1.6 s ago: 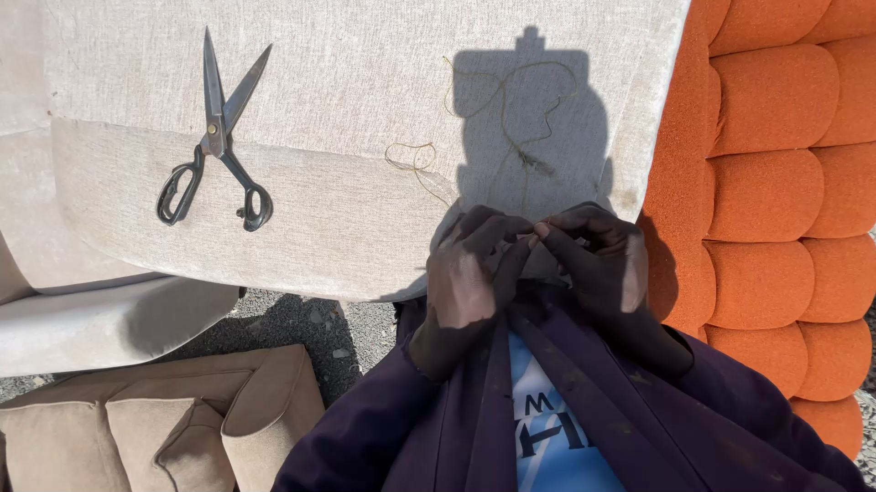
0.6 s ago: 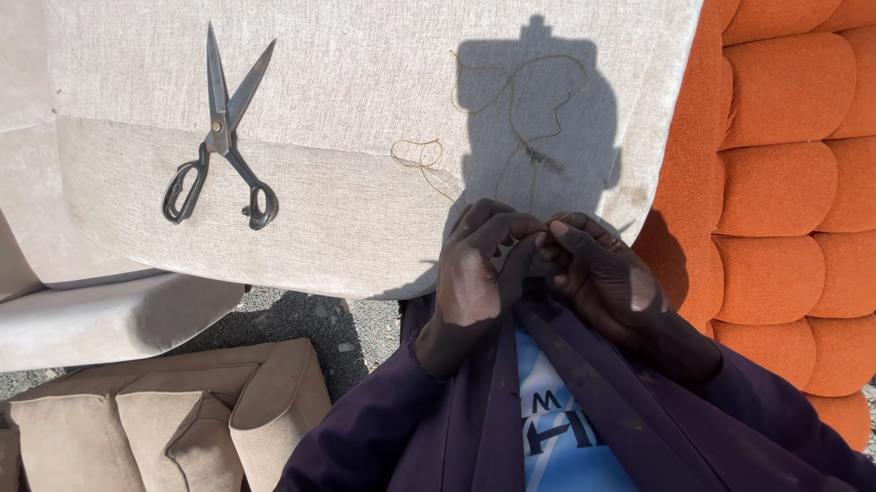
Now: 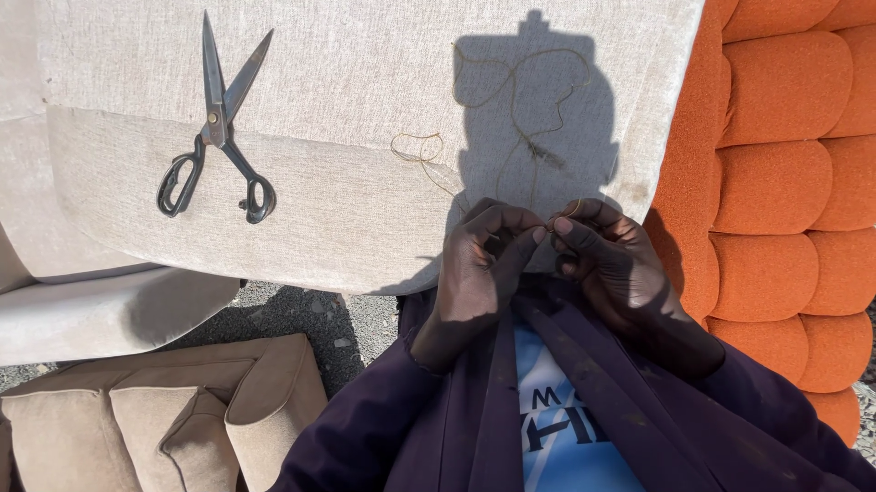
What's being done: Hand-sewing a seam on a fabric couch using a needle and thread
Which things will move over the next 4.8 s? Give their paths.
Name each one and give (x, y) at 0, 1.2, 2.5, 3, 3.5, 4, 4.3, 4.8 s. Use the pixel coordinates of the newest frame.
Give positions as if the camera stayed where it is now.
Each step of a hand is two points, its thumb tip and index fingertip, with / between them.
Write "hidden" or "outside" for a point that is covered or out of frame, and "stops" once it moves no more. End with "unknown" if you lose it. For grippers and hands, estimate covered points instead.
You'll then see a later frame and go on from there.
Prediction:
black-handled tailor scissors: (215, 137) (215, 137) (215, 137) (228, 118) (319, 68) (413, 17) stops
curved sewing needle: (539, 228) outside hidden (241, 131) (228, 169) (213, 212) outside outside
yellowish sewing thread: (516, 120) (479, 219) (358, 256) (363, 259) (451, 233) (298, 219) (221, 346) outside
left hand: (541, 224)/(541, 222) outside/(473, 20) (65, 198)/(64, 185) (242, 122)/(218, 123) unknown
right hand: (558, 224)/(564, 216) (567, 264)/(563, 241) unknown

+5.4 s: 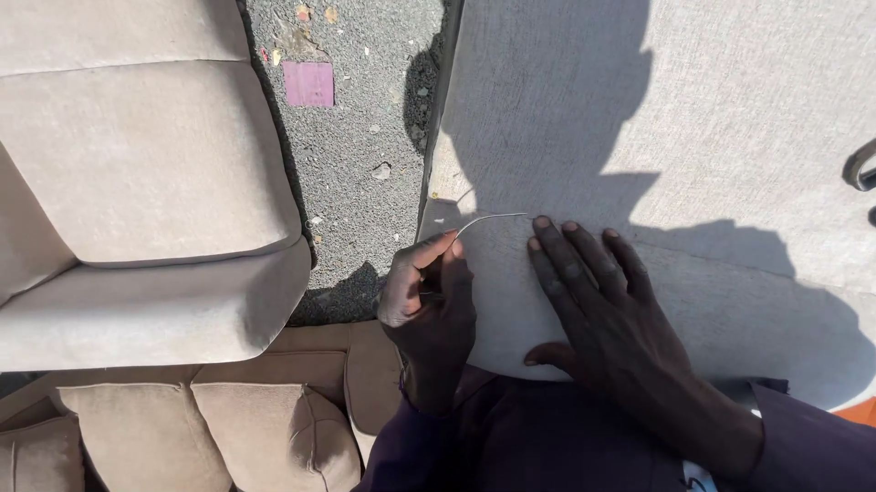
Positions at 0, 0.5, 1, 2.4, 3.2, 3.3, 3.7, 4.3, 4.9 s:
curved sewing needle: (486, 216) (461, 209) (461, 196) (836, 282) (822, 275) (809, 275) (862, 281) (823, 288) outside
yellowish sewing thread: hidden hidden hidden (736, 332) (712, 325) (695, 322) (701, 310) (642, 287) (702, 364)
left hand: (455, 247)/(452, 234) (431, 240)/(430, 227) (433, 229)/(429, 223) (801, 301)/(817, 294) (796, 291)/(803, 286) (784, 284)/(796, 280) (832, 284)/(820, 282) (852, 282)/(824, 287) (868, 356)/(870, 365)
right hand: (522, 358)/(531, 244) (542, 357)/(577, 256) (601, 353)/(670, 266) (788, 370)/(841, 320) (837, 378)/(867, 323) (834, 376)/(865, 323) outside (831, 303)/(865, 340) (857, 339)/(828, 311)

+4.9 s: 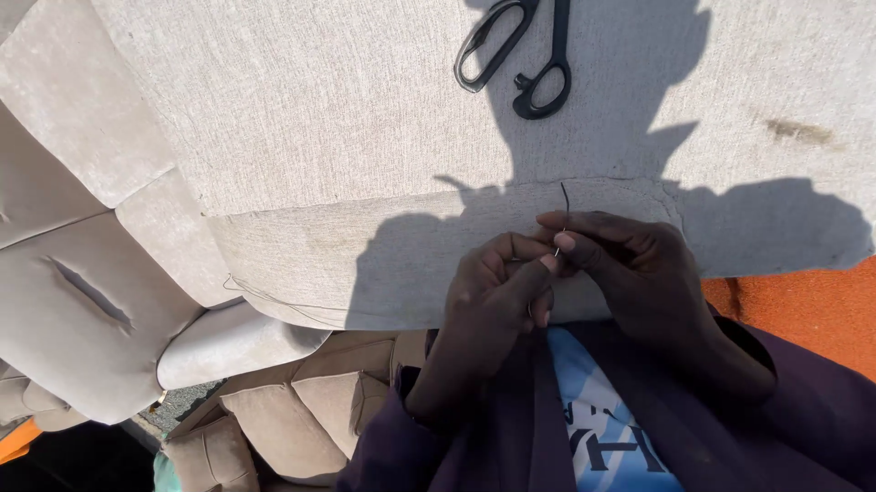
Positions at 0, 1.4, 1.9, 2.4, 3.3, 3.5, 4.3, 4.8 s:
curved sewing needle: (567, 212) (581, 193) (572, 193) (582, 195) (516, 201) (501, 201) (427, 202) (286, 339)
yellowish sewing thread: (328, 309) (375, 317) (368, 317) (485, 300) (503, 287) (482, 287) (277, 289) (445, 333)
left hand: (547, 262)/(554, 271) (472, 218)/(481, 210) (470, 213)/(483, 207) (431, 247)/(439, 237) (427, 249)/(435, 239) (429, 241)/(436, 227) (420, 208)/(446, 197) (320, 331)/(342, 320)
right hand: (559, 246)/(542, 225) (607, 210)/(605, 221) (590, 202)/(594, 217) (606, 194)/(600, 213) (531, 199)/(522, 205) (509, 197)/(502, 211) (445, 198)/(458, 198) (581, 235)/(542, 237)

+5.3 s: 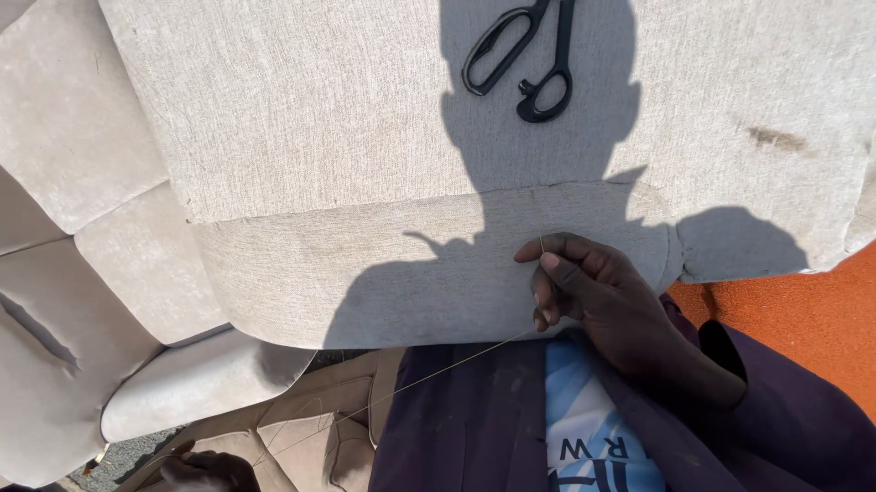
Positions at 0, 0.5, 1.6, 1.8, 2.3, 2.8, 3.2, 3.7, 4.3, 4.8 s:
curved sewing needle: (384, 260) (508, 183) (509, 186) (512, 183) (579, 170) (584, 167) (237, 337) (506, 178) (511, 184) (537, 189)
yellowish sewing thread: (445, 369) (530, 290) (512, 318) (504, 323) (500, 317) (497, 308) (528, 317) (507, 306) (522, 301) (528, 293)
left hand: (160, 447)/(178, 427) (477, 212)/(473, 205) (481, 198)/(492, 201) (493, 192)/(501, 195) (540, 181)/(510, 190) (550, 165)/(574, 170) (273, 345)/(279, 326) (472, 206)/(475, 197) (479, 209)/(483, 204) (519, 209)/(522, 207)
right hand: (552, 255)/(523, 257) (550, 251)/(527, 241) (545, 252)/(519, 243) (530, 259)/(512, 254) (591, 140)/(610, 185) (646, 190)/(605, 248) (651, 194)/(621, 198) (591, 248)/(568, 271) (567, 280)/(554, 287) (562, 281)/(544, 282)

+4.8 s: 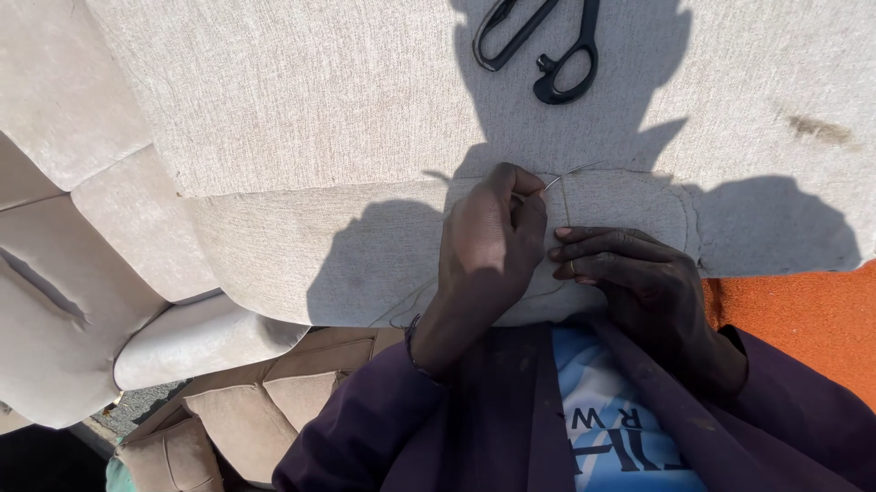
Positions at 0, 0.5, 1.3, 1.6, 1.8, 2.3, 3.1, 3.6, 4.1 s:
curved sewing needle: (552, 183) (624, 204) (343, 276) (250, 311) (266, 273) (528, 169) (568, 174) (696, 214) (194, 299)
yellowish sewing thread: (537, 292) (533, 310) (599, 201) (578, 302) (700, 229) (549, 311) (574, 299) (607, 297) (642, 294)
left hand: (532, 205)/(535, 201) (604, 168)/(596, 169) (350, 270)/(358, 244) (250, 316)/(265, 290) (273, 284)/(273, 258) (502, 207)/(504, 186) (531, 182)/(512, 194) (661, 191)/(684, 194) (233, 292)/(247, 276)
right hand: (572, 281)/(554, 281) (558, 281)/(551, 275) (657, 233)/(629, 240) (796, 243)/(793, 253) (719, 257)/(683, 267) (593, 291)/(579, 299) (558, 426)/(523, 393) (574, 301)/(543, 304) (745, 226)/(710, 208)

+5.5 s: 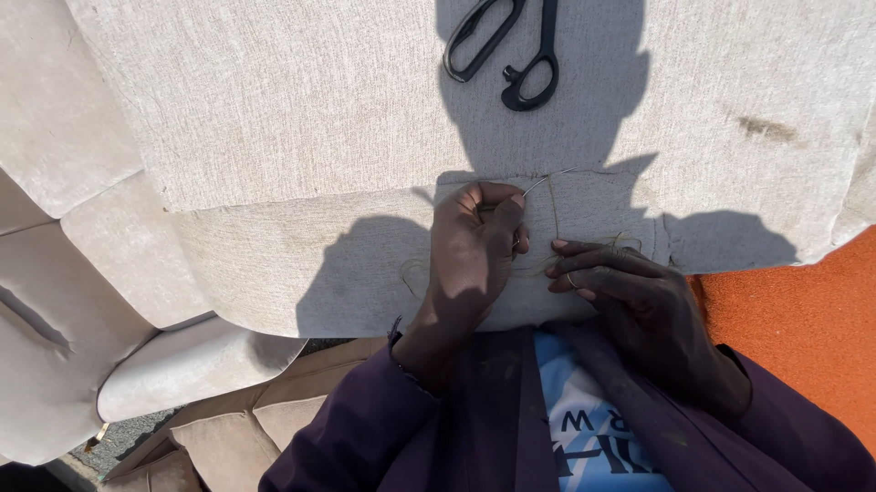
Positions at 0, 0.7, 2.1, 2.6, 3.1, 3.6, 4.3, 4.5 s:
curved sewing needle: (538, 182) (667, 117) (526, 166) (557, 168) (611, 169) (602, 85) (371, 330) (401, 372)
yellowish sewing thread: (554, 232) (487, 221) (542, 278) (559, 237) (537, 282) (506, 209) (526, 258) (532, 260)
left hand: (518, 201)/(524, 200) (653, 121)/(653, 126) (501, 197)/(502, 194) (521, 180)/(526, 185) (576, 153)/(577, 134) (629, 89)/(644, 91) (403, 347)/(432, 351) (431, 412)/(457, 435)
right hand: (577, 289)/(554, 288) (589, 307)/(577, 296) (623, 280)/(589, 275) (570, 306)/(545, 284) (797, 434)/(725, 363) unknown

